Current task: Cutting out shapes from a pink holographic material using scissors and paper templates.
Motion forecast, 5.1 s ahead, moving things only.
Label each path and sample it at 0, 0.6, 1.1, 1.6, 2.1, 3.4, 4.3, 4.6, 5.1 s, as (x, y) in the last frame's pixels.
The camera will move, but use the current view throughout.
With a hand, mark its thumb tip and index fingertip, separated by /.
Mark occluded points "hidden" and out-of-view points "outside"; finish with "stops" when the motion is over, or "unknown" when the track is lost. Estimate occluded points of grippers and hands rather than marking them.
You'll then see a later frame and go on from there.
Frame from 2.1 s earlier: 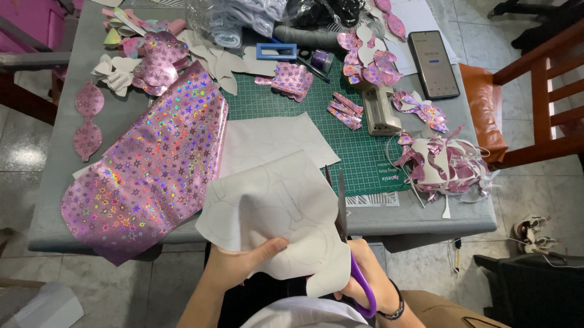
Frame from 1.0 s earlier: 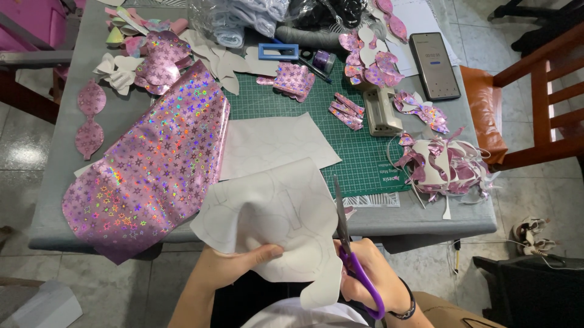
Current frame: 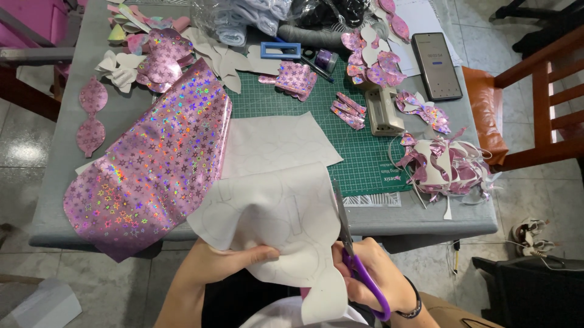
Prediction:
purple-handled scissors: (349, 253) (348, 253) (350, 254) (348, 252) (353, 254) (359, 251) stops
white-backed holographic sheet with traced outlines: (276, 228) (278, 228) (275, 227) (277, 229) (279, 228) (284, 207) (285, 205) (287, 205) (291, 211)
left hand: (274, 252)/(260, 205) (272, 255)/(268, 212) (269, 256)/(266, 208) (270, 260)/(270, 202) (266, 261)/(269, 199) (270, 225)/(275, 191) (270, 227)/(279, 193) (270, 227)/(280, 190) (276, 230)/(281, 200)
right hand: (336, 278)/(351, 278) (344, 287)/(347, 275) (345, 286)/(355, 280) (343, 286)/(349, 276) (357, 290)/(362, 279) (365, 284)/(364, 271) (369, 287)/(370, 273) (369, 286)/(371, 274) (355, 283)/(369, 275)

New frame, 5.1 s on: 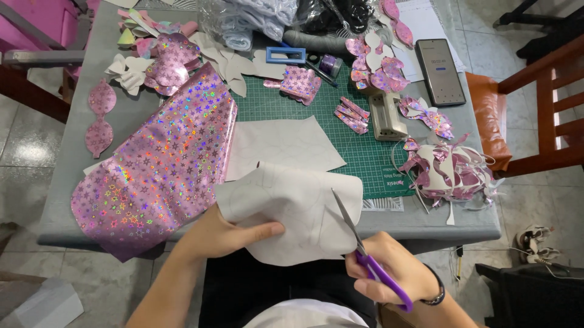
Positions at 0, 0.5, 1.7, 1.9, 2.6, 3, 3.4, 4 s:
purple-handled scissors: (362, 251) (352, 253) (351, 254) (355, 255) (351, 256) (351, 256) (351, 256) (353, 250)
white-backed holographic sheet with traced outlines: (292, 212) (285, 227) (290, 236) (294, 237) (292, 237) (292, 237) (292, 237) (297, 222)
left hand: (277, 230)/(283, 201) (274, 234)/(278, 190) (279, 230)/(272, 192) (282, 239)/(275, 202) (279, 246)/(277, 219) (279, 246)/(276, 220) (278, 249)/(275, 215) (294, 211)/(302, 181)
right hand: (355, 284)/(369, 277) (343, 281)/(355, 275) (330, 278)/(343, 270) (334, 277)/(348, 269) (327, 272)/(349, 268) (332, 272)/(357, 270) (334, 272)/(359, 268) (344, 277)/(354, 273)

